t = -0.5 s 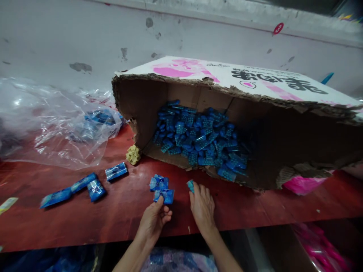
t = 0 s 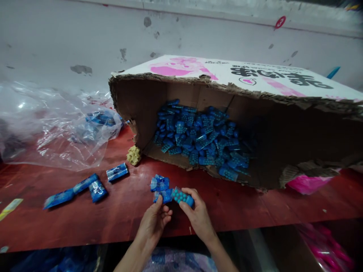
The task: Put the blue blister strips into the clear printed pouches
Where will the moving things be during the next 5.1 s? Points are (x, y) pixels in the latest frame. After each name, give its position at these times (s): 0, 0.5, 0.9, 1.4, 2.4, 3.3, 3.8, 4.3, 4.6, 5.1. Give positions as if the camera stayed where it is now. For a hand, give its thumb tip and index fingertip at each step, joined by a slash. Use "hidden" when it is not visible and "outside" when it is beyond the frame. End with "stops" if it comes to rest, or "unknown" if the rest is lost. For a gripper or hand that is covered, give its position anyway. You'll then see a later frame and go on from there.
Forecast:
blue blister strip: (183, 198) (181, 202) (179, 202) (179, 204) (171, 205) (169, 206) (161, 201) (102, 179) stops
clear blue-printed pouch: (163, 196) (162, 197) (160, 194) (160, 193) (164, 194) (166, 200) (158, 198) (102, 179) stops
left hand: (163, 197)/(164, 204) (162, 195)/(164, 196) (162, 194)/(162, 195) (163, 195)/(162, 194) (167, 199)/(172, 194) (169, 204)/(176, 199) (155, 194)/(161, 194) (134, 197)/(138, 193) (155, 189)/(154, 190) (159, 190)/(158, 193)
right hand: (183, 202)/(182, 191) (180, 204)/(178, 194) (177, 204)/(176, 195) (178, 203)/(176, 196) (173, 217)/(172, 187) (172, 223)/(175, 187) (167, 210)/(167, 193) (167, 184)/(164, 187) (167, 182)/(166, 183) (170, 185)/(168, 190)

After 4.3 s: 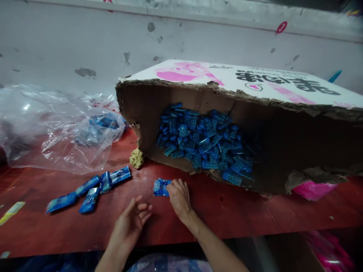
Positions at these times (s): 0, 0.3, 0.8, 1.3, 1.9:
clear blue-printed pouch: (162, 188) (163, 189) (162, 190) (163, 195) (162, 197)
left hand: (137, 202)/(141, 198) (159, 194)/(157, 195) (162, 195)/(161, 198) (169, 191)/(168, 194) (168, 193)/(168, 197)

